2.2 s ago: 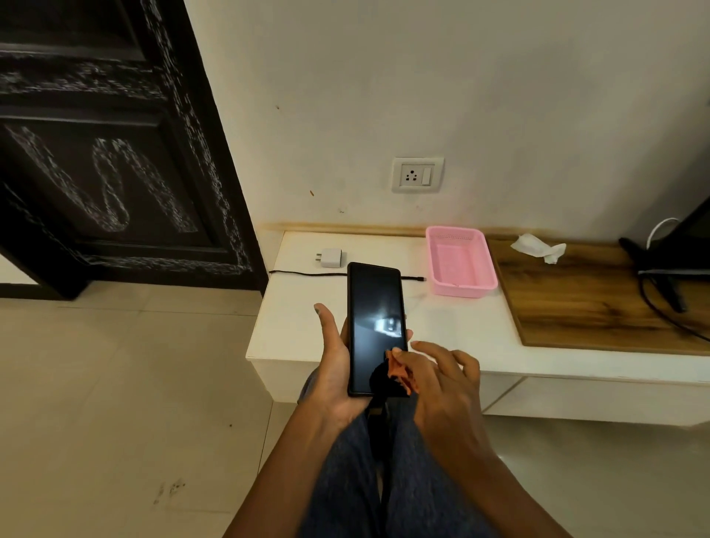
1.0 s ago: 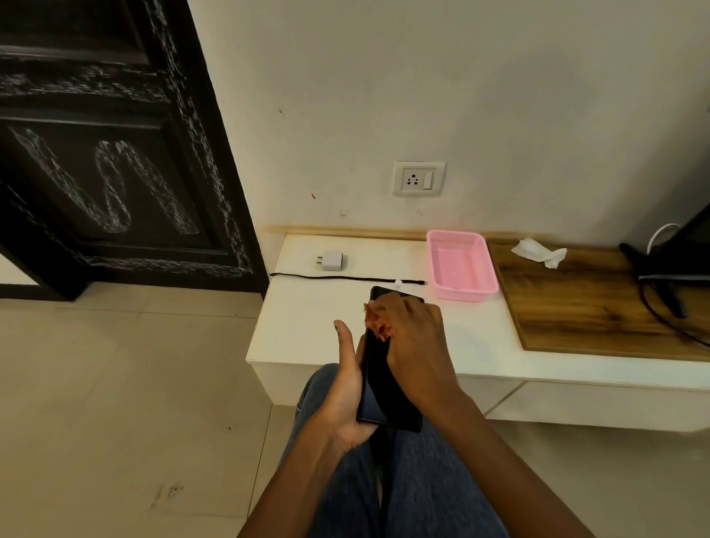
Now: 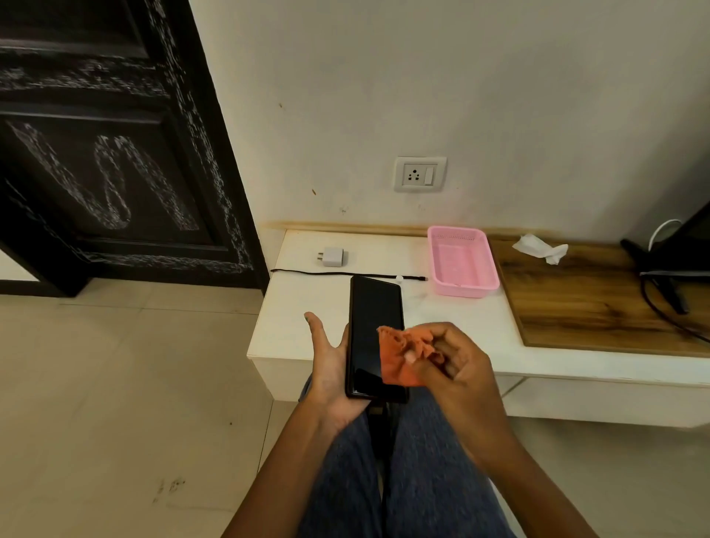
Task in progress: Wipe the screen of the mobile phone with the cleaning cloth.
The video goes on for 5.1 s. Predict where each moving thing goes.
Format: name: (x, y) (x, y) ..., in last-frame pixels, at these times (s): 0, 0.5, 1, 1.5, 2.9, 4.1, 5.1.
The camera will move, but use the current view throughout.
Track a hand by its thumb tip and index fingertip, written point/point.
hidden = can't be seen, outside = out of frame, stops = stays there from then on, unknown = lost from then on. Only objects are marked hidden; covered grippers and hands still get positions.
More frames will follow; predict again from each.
black mobile phone: (373, 337) (377, 344) (377, 347) (378, 347) (392, 355) (384, 361) (385, 360)
orange cleaning cloth: (406, 354) (408, 354) (411, 337) (409, 334) (422, 298) (404, 347) (396, 339)
left hand: (314, 310)/(379, 312) (317, 316)/(383, 318) (318, 318)/(382, 317) (318, 321)/(382, 319) (339, 318)/(407, 324) (333, 324)/(401, 336) (339, 318)/(405, 334)
right hand: (402, 358)/(400, 342) (411, 356)/(404, 335) (426, 336)/(410, 326) (425, 329)/(419, 312) (432, 306)/(417, 293) (414, 360)/(401, 339) (405, 364)/(396, 335)

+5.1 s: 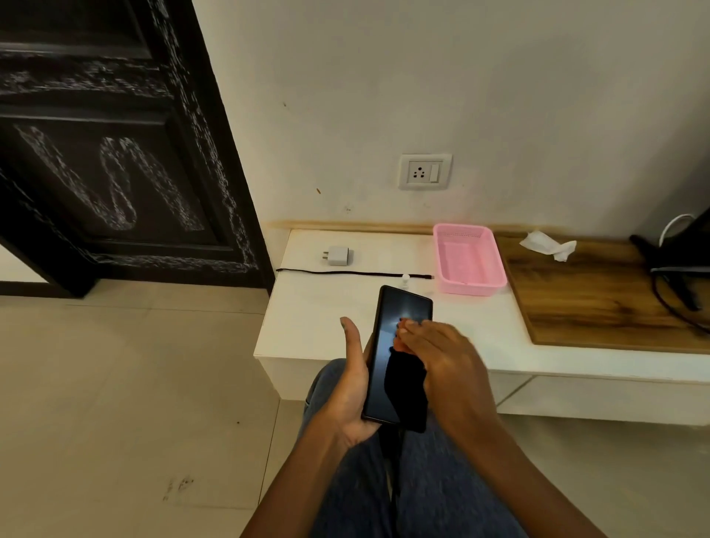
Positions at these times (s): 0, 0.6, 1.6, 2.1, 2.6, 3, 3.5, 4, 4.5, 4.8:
black mobile phone: (394, 359) (401, 356) (399, 361) (392, 368) (385, 345) (385, 343) (369, 340) (359, 328) (369, 331) (376, 335)
orange cleaning cloth: (404, 338) (416, 311) (392, 317) (382, 328) (367, 412) (385, 320) (376, 327) (374, 391) (384, 310) (392, 300)
left hand: (347, 318)/(414, 333) (348, 319)/(419, 330) (357, 321)/(423, 333) (344, 323)/(412, 339) (347, 321)/(411, 350) (362, 316)/(412, 332) (345, 310)/(399, 324) (325, 307)/(386, 324) (337, 306)/(391, 316) (351, 310)/(395, 322)
right hand: (414, 363)/(405, 334) (422, 333)/(413, 309) (401, 338)/(390, 315) (400, 359)/(383, 326) (378, 429)/(363, 402) (389, 330)/(380, 307) (391, 346)/(369, 313) (392, 418)/(374, 386) (386, 317)/(376, 292) (398, 309)/(385, 280)

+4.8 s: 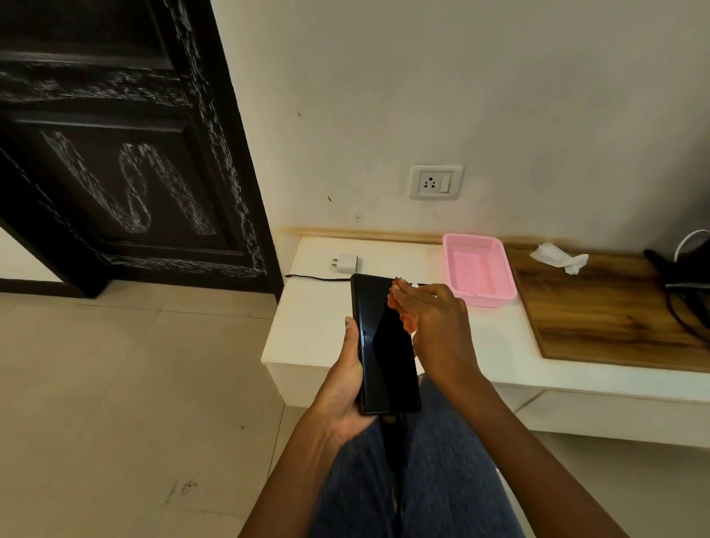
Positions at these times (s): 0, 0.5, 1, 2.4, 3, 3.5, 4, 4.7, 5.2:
black mobile phone: (385, 345) (384, 346) (371, 351) (385, 352) (395, 365) (387, 354) (384, 344) (388, 345) (381, 339)
orange cleaning cloth: (402, 310) (391, 308) (367, 345) (399, 342) (423, 316) (454, 340) (450, 383) (453, 390) (438, 404)
left hand: (360, 319)/(404, 332) (358, 318)/(403, 324) (371, 321)/(404, 330) (351, 329)/(401, 346) (364, 337)/(418, 357) (350, 332)/(401, 344) (349, 325)/(392, 331) (349, 326)/(397, 332) (350, 319)/(391, 331)
right hand: (407, 319)/(395, 290) (404, 321)/(388, 292) (375, 339)/(365, 305) (413, 369)/(405, 339) (421, 308)/(412, 295) (466, 328)/(457, 323) (439, 344)/(435, 363) (439, 348)/(433, 366) (416, 362)/(405, 367)

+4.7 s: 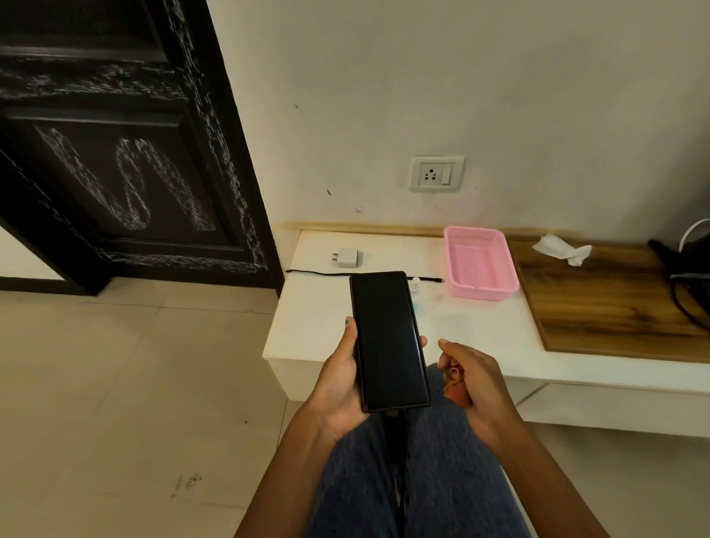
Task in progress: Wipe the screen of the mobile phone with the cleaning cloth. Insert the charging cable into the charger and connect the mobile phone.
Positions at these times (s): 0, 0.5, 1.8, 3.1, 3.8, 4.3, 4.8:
black mobile phone: (389, 341) (382, 336) (371, 322) stops
orange cleaning cloth: (456, 385) (441, 399) (395, 354) (440, 331) (450, 335) stops
left hand: (350, 322)/(399, 327) (351, 314)/(393, 326) (344, 294)/(357, 309) (427, 311)/(428, 319) (338, 302)/(336, 296) (339, 294)/(317, 279) (340, 292)/(316, 276)
right hand: (441, 342)/(435, 361) (418, 357)/(407, 362) (390, 331)/(392, 340) (444, 322)/(447, 313) (393, 337)/(385, 336) (352, 270)/(347, 257) (334, 274)/(338, 252)

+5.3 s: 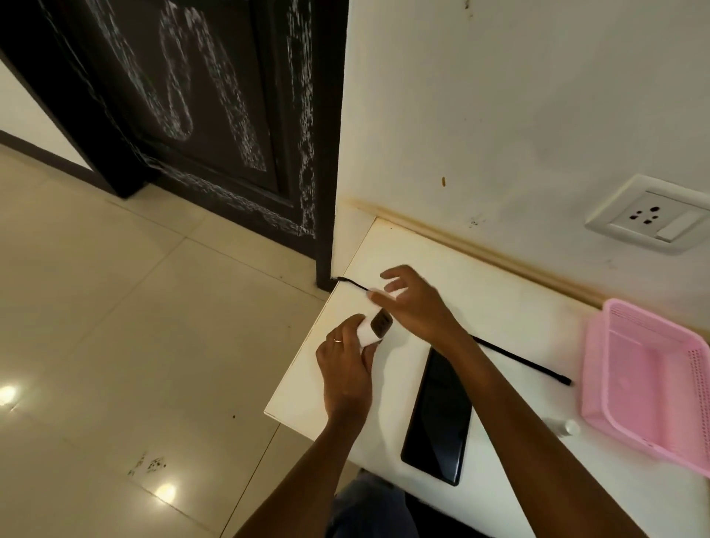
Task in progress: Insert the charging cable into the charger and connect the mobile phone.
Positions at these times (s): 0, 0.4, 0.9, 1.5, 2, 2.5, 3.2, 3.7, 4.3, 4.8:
white charger adapter: (374, 327) (359, 322) (365, 321) outside hidden hidden hidden hidden hidden hidden
black charging cable: (481, 342) (447, 328) (486, 192) hidden hidden hidden hidden hidden hidden hidden
left hand: (373, 336)/(359, 317) (361, 328)/(342, 313) (368, 331)/(349, 316) outside/(384, 504) unknown
right hand: (368, 293)/(381, 276) (368, 290)/(373, 291) (488, 211)/(479, 184) unknown

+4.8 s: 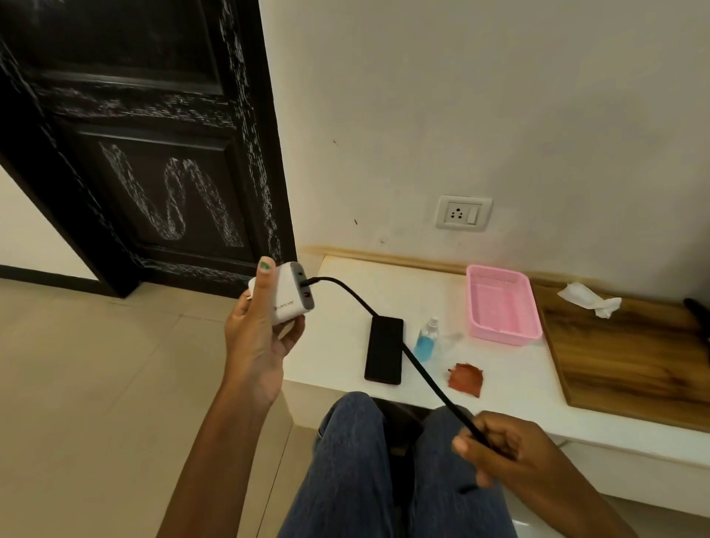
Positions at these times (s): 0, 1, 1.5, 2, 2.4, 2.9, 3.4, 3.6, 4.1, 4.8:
black mobile phone: (385, 349) (385, 349) (385, 349) (385, 349) (385, 349) (385, 349) (385, 349) (385, 349) (385, 349) (379, 363)
white charger adapter: (285, 292) (416, 317) (432, 285) (458, 218) hidden hidden hidden (456, 219) stops
black charging cable: (416, 364) (440, 351) (439, 313) (448, 297) hidden hidden hidden (412, 284) (412, 296) (415, 294)
left hand: (266, 266)/(282, 276) (444, 305)/(413, 281) (414, 245)/(424, 255) (419, 326)/(433, 330) unknown
right hand: (451, 444)/(457, 454) (424, 350)/(438, 320) (417, 304)/(440, 275) (448, 219)/(455, 225) unknown

